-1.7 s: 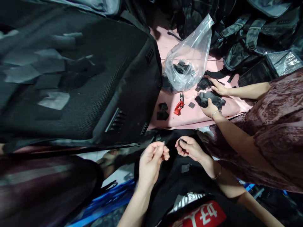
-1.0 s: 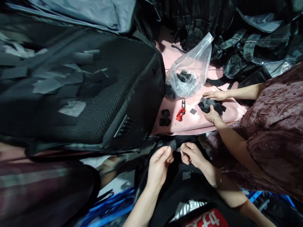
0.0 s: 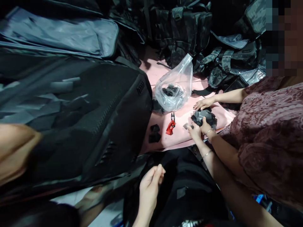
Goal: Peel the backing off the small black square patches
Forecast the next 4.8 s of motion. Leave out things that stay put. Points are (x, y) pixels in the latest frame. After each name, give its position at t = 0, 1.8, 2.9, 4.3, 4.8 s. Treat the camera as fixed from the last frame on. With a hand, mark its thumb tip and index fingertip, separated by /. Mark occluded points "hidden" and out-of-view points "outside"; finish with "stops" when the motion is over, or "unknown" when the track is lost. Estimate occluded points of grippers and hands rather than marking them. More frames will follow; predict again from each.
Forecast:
small black square patch: hidden (192, 129) (161, 170) hidden hidden
left hand: (161, 166)/(163, 175) (157, 166)/(159, 165) (149, 173)/(151, 173) (158, 168)/(158, 170) (162, 166)/(162, 169)
right hand: (185, 125)/(186, 127) (194, 121)/(189, 127) (166, 163)/(164, 167) unknown

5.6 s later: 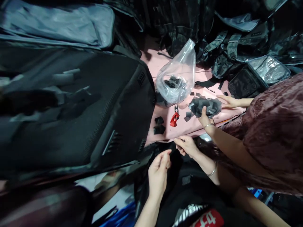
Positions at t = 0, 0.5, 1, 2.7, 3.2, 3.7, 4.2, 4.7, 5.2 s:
small black square patch: hidden (172, 158) hidden (170, 164) (168, 167) (165, 171) (162, 175) (172, 164) (190, 115)
left hand: (168, 156)/(169, 153) (166, 157)/(167, 159) (169, 133)/(170, 136) (142, 165)/(148, 168) (125, 190)/(125, 192) (130, 186)/(129, 186) (160, 174)/(164, 168) (156, 175)/(153, 181) (161, 172)/(160, 166)
right hand: (173, 138)/(178, 145) (168, 156)/(170, 161) (185, 140)/(182, 147) (164, 169)/(161, 165) (176, 159)/(179, 164) (179, 157)/(181, 162) (161, 169)/(165, 181) (171, 163)/(171, 167) (187, 119)/(189, 124)

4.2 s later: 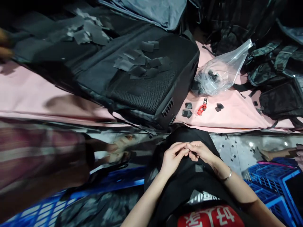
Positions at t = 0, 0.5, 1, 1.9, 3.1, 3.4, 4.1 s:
small black square patch: (189, 148) (200, 142) (219, 110) (225, 110) stops
small black square patch: hidden hidden hidden (199, 139) (194, 140) (194, 145) (192, 145)
left hand: (184, 148)/(186, 145) (184, 146)/(178, 151) (188, 146)/(185, 142) (201, 143)/(199, 136) (182, 145)/(182, 143) (183, 147)/(182, 143) (189, 151)/(186, 149)
right hand: (187, 144)/(185, 155) (196, 142)/(193, 147) (213, 113)/(213, 118) (202, 132)/(196, 145) (192, 140)/(185, 145) (189, 146)/(186, 155) (188, 144)/(190, 157)

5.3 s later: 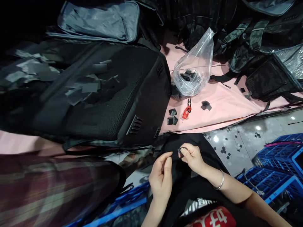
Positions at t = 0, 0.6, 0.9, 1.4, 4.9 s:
small black square patch: (180, 153) (181, 157) (189, 153) hidden hidden
translucent backing film: hidden (177, 152) (169, 153) hidden hidden
right hand: (180, 148)/(180, 157) (177, 153)/(183, 162) (184, 145)/(183, 153) (184, 126)/(184, 131) unknown

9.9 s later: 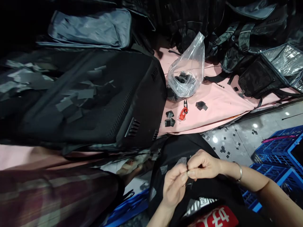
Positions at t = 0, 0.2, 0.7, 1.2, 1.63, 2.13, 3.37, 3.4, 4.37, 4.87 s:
small black square patch: (188, 177) (183, 174) (176, 149) (177, 152) (178, 146) hidden hidden hidden (213, 103) (213, 103)
translucent backing film: (182, 162) (174, 156) (154, 151) (157, 152) (155, 147) (134, 152) hidden hidden (144, 156) hidden
left hand: (185, 174)/(186, 185) (179, 167)/(177, 179) (163, 155)/(168, 158) (167, 157)/(170, 156) (166, 151)/(170, 149) (142, 151)/(146, 161) unknown
right hand: (188, 178)/(196, 182) (182, 169)/(193, 173) (175, 146)/(175, 155) (173, 145)/(171, 152) (177, 144)/(174, 148) (193, 130)/(192, 136) (187, 131)/(190, 137) (184, 136)/(187, 142) (189, 101)/(189, 98) (172, 114)/(167, 112)

